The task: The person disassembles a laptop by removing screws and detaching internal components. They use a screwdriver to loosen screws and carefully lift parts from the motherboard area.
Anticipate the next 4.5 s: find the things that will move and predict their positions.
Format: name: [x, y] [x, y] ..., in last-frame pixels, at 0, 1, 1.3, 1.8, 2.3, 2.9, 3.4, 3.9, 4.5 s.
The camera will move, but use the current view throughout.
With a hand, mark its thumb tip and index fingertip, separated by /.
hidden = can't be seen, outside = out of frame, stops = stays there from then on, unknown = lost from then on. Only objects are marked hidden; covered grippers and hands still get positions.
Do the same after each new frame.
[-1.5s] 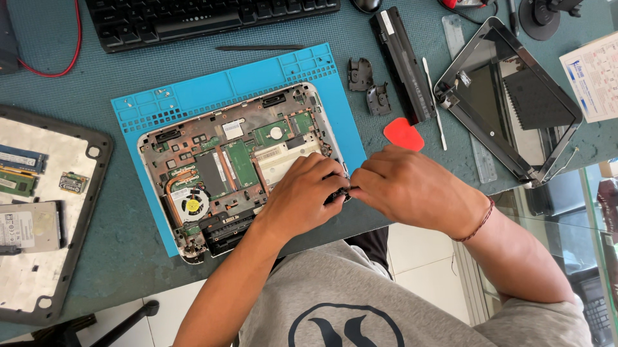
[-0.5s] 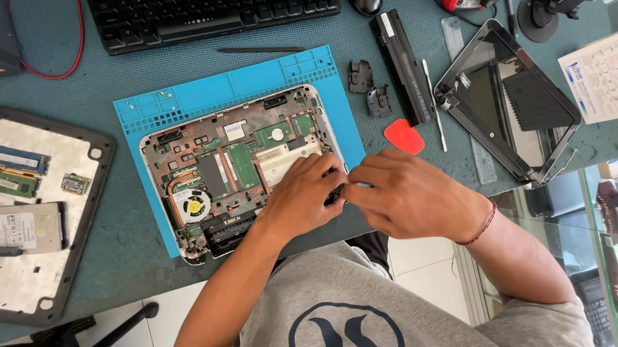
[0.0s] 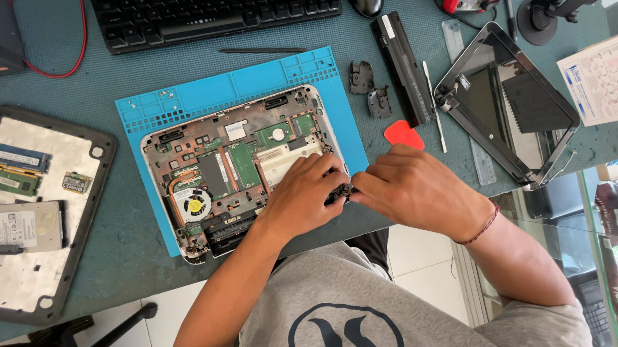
black and red screwdriver with brass tip: hidden hidden hidden [379, 177] [376, 139] [313, 100] [333, 94] [343, 78] [349, 70]
tiny metal screw: hidden hidden hidden hidden [333, 160] [271, 123] [290, 121] hidden hidden
left hand: [342, 197]/[342, 186] [342, 197]/[343, 187] [344, 196]/[340, 189] [343, 197]/[345, 186] [338, 167]/[334, 157] [267, 126]/[267, 125] [284, 124]/[287, 123] [270, 121]/[272, 123] [279, 81]/[279, 81]
right hand: [357, 189]/[372, 192] [365, 199]/[361, 202] [358, 193]/[365, 191] [369, 182]/[369, 169] [382, 124]/[385, 125] [315, 86]/[324, 82] [331, 88]/[344, 77] [343, 79]/[359, 65] [353, 74]/[363, 59]

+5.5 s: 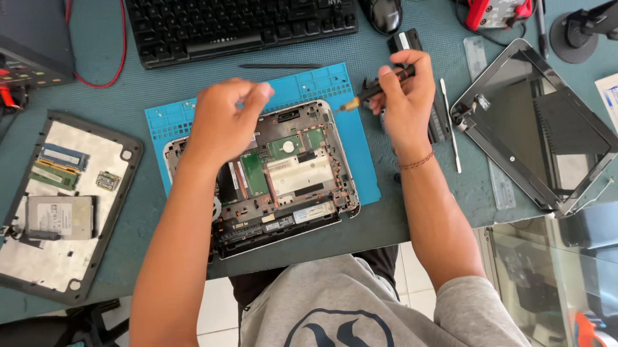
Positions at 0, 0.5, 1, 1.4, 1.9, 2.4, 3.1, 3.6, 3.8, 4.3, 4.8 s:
black and red screwdriver with brass tip: [376, 90] [376, 133] [378, 161] [382, 162] [386, 175] [386, 179] [391, 196] [392, 190] [375, 180] [252, 179] [194, 209]
left hand: [269, 86]/[260, 119] [265, 151]/[253, 119] [242, 152]/[233, 127] [243, 152]/[233, 127] [244, 151]/[233, 125] [243, 154]/[232, 127] [242, 152]/[232, 126] [234, 152]/[223, 125] [188, 139]/[198, 145] [155, 250]/[185, 246] [154, 254]/[171, 243]
right hand: [385, 67]/[393, 64] [372, 115]/[363, 99] [368, 145]/[344, 131] [369, 151]/[369, 146] [352, 193]/[361, 161] [352, 196]/[360, 165] [360, 211]/[367, 180] [349, 175]/[354, 162] [357, 158]/[346, 156] [250, 147]/[247, 149] [188, 206]/[187, 183]

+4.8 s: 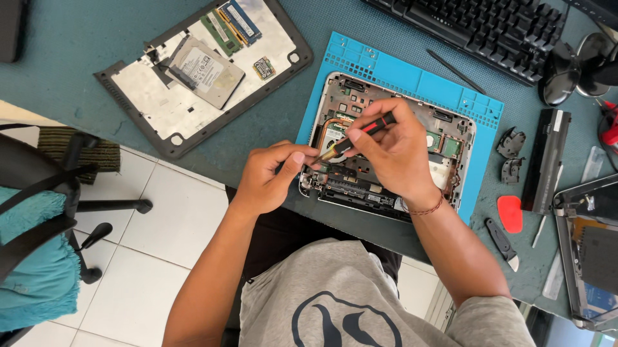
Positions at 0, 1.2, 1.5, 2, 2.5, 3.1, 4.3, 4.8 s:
black and red screwdriver with brass tip: [354, 138] [362, 144] [385, 135] [371, 141] [337, 150] hidden hidden hidden
left hand: [302, 154]/[316, 154] [271, 157]/[305, 158] [316, 207]/[329, 181] [270, 160]/[295, 147] [296, 166]/[310, 164] [296, 167]/[310, 164] [304, 169]/[309, 164] [305, 167]/[306, 168]
right hand: [354, 132]/[365, 112] [353, 139]/[365, 121] [380, 125]/[393, 109] [364, 136]/[374, 117] [327, 143]/[333, 131] [303, 164]/[302, 159] [314, 166]/[314, 168] [323, 162]/[305, 176]

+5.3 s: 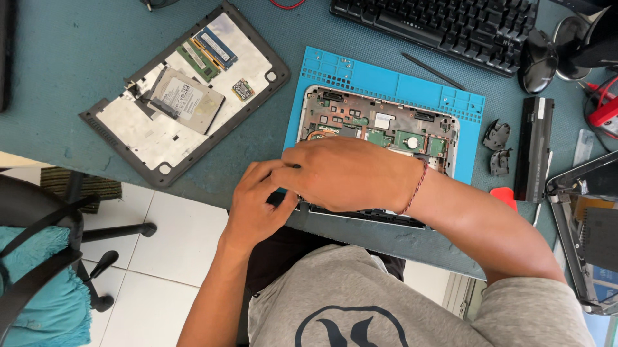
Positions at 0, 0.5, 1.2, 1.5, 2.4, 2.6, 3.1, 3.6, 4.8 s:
right hand: [302, 181]/[292, 184] [297, 177]/[305, 174] [299, 186]/[290, 188] [298, 177]/[299, 172] [299, 174]/[301, 178] [293, 183]/[296, 184] [303, 184]/[299, 186] [297, 192]/[298, 196] [292, 197]/[293, 187]

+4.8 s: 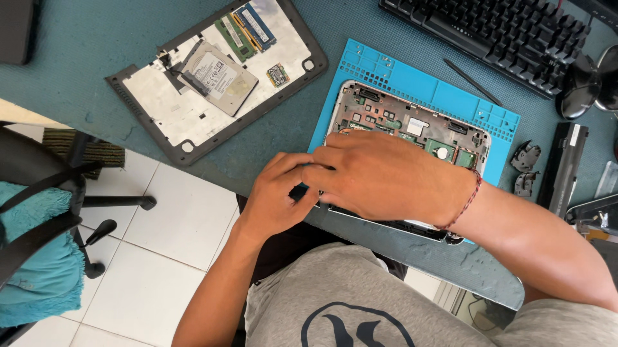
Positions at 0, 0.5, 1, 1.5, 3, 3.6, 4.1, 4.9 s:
black and red screwdriver with brass tip: hidden hidden hidden [391, 146] [465, 155] [468, 150] [464, 150] [357, 194]
left hand: [319, 182]/[319, 184] [316, 180]/[318, 182] [317, 180]/[324, 171] [318, 180]/[324, 167] [402, 102]/[409, 109] [376, 76]/[379, 73] [384, 66]/[387, 66] [320, 202]/[329, 195]
right hand: [322, 194]/[324, 184] [326, 185]/[325, 182] [325, 175]/[328, 167] [404, 133]/[404, 125] [481, 148]/[479, 153] [484, 146]/[483, 150] [475, 149]/[481, 151] [349, 188]/[352, 186]

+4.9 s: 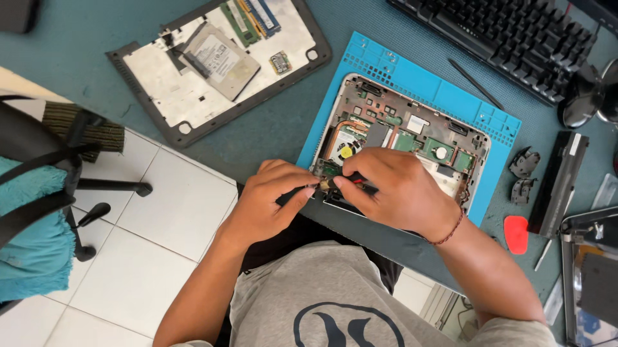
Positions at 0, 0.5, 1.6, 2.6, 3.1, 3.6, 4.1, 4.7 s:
black and red screwdriver with brass tip: [349, 180] [329, 179] hidden hidden hidden hidden hidden hidden
right hand: [341, 174]/[344, 172] [319, 178]/[327, 175] [313, 192]/[321, 187] [334, 207]/[306, 205] [305, 198]/[309, 181] [308, 195]/[319, 186] [319, 197]/[313, 199] [300, 191]/[311, 183]

